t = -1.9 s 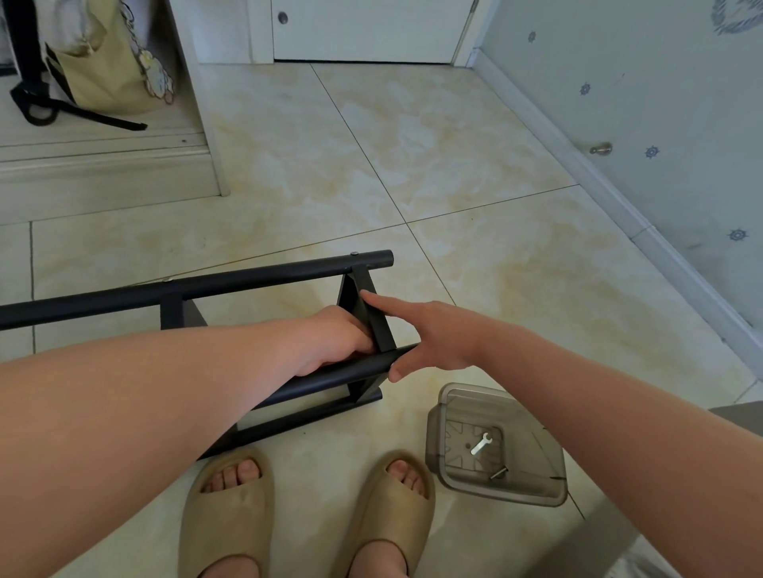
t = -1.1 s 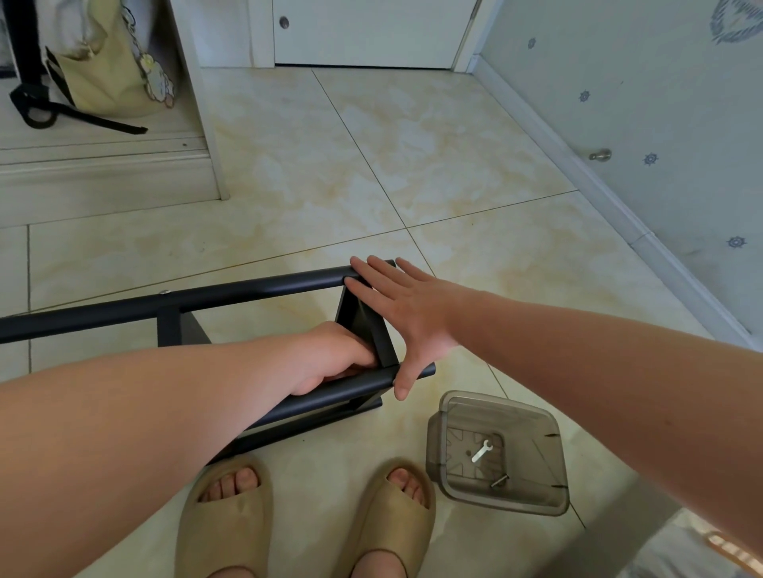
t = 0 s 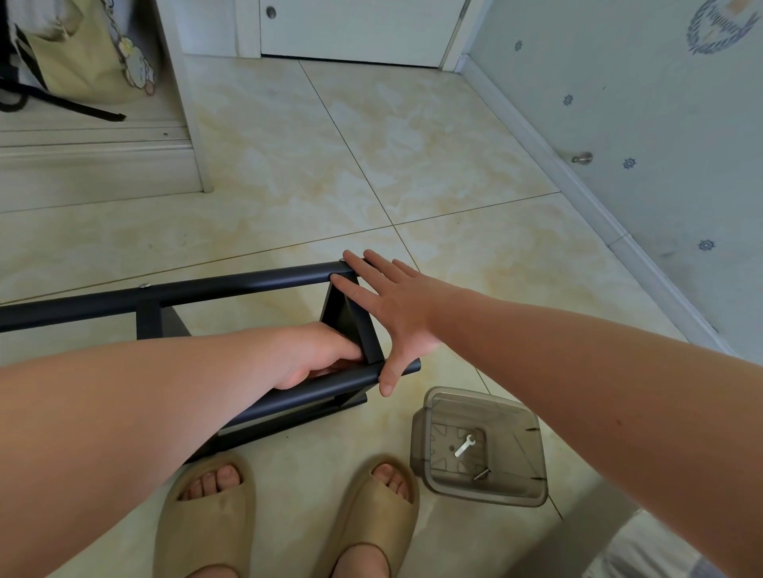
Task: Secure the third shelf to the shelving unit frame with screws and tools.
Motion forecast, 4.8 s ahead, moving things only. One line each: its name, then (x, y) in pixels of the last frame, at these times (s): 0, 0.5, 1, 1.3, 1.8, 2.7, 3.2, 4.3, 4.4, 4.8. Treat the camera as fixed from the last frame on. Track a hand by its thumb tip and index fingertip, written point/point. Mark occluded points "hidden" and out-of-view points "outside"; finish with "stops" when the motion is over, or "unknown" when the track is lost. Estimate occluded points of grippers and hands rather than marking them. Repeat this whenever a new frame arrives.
left hand: (363, 356)/(365, 359) (361, 358)/(365, 363) (361, 356)/(368, 360) (353, 361)/(366, 360) (352, 364)/(366, 362) (352, 361)/(366, 360) (353, 361)/(365, 363) (362, 359)/(366, 366) (360, 361)/(366, 367) (348, 364)/(361, 367)

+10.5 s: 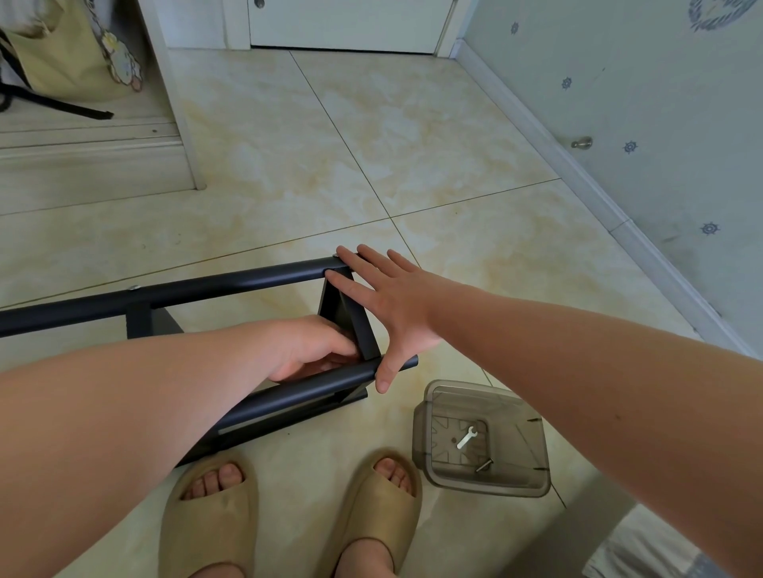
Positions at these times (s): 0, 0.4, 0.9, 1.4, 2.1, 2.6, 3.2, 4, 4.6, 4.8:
left hand: (355, 356)/(353, 356) (355, 352)/(350, 356) (355, 354)/(351, 353) (354, 354)/(351, 354) (361, 353)/(369, 355) (360, 355)/(367, 359) (357, 354)/(366, 357) (353, 355)/(357, 359) (353, 353)/(352, 354) (355, 352)/(352, 353)

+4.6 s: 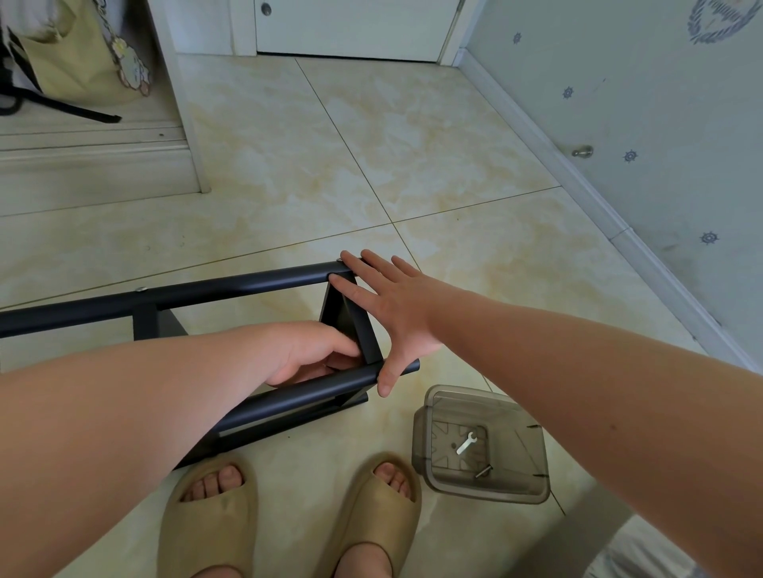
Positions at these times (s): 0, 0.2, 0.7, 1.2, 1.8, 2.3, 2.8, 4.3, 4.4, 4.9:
left hand: (355, 356)/(353, 358) (357, 356)/(354, 357) (355, 357)/(356, 356) (355, 356)/(353, 357) (355, 359)/(358, 362) (355, 361)/(369, 358) (356, 361)/(367, 358) (360, 359)/(370, 358) (354, 362)/(371, 359) (359, 362)/(366, 363)

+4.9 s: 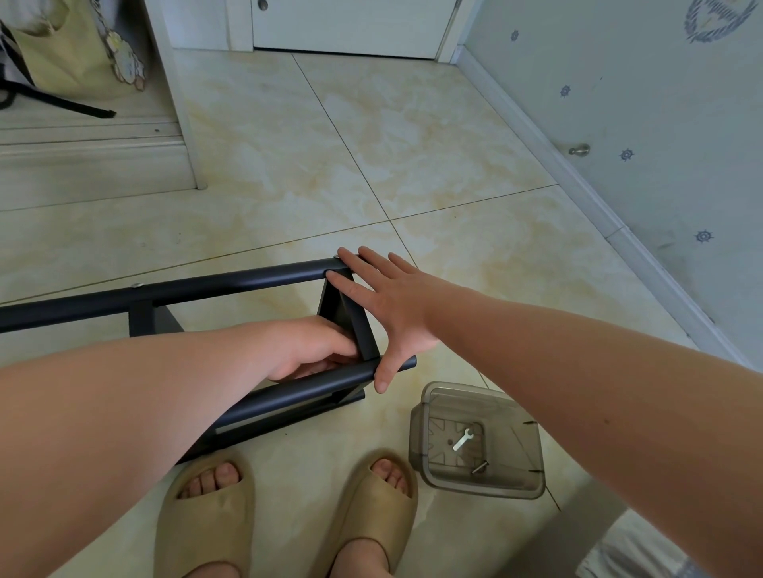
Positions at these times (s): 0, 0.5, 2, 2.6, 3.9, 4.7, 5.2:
black metal shelving unit: (148, 323) (147, 323) (147, 323) (147, 322) (160, 330) (177, 353) (168, 362)
left hand: (356, 358)/(363, 360) (358, 355)/(364, 360) (361, 353)/(368, 357) (355, 354)/(361, 357) (266, 446)/(239, 427) (228, 239)/(231, 225) (212, 250)/(214, 246)
right hand: (376, 391)/(331, 265) (376, 391)/(331, 266) (376, 391)/(332, 266) (376, 390)/(332, 265) (368, 415)/(349, 329) (298, 269)/(314, 208) (272, 269)/(285, 229)

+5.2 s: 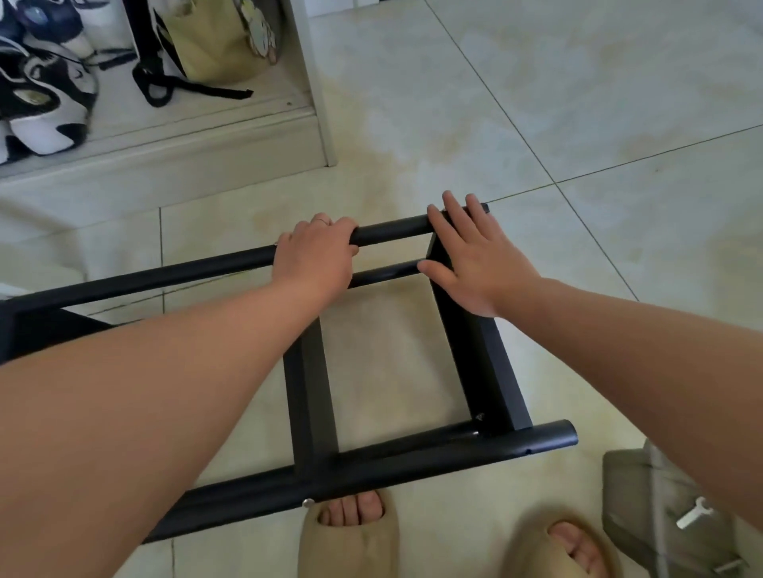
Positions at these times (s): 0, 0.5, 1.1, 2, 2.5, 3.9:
black metal shelving unit: (305, 364) (298, 334) (298, 334) (298, 334) (298, 334) (291, 333)
long metal screw: (728, 566) (728, 566) (728, 566) hidden hidden (542, 446)
left hand: (349, 236)/(351, 230) (424, 278)/(408, 229) (669, 518)/(680, 463) (655, 549)/(655, 521) (652, 545)/(654, 520) (515, 393)/(505, 417)
right hand: (421, 259)/(435, 204) (510, 296)/(517, 230) (738, 507)/(715, 447) (745, 534)/(722, 520) outside/(714, 543) (539, 456)/(537, 437)

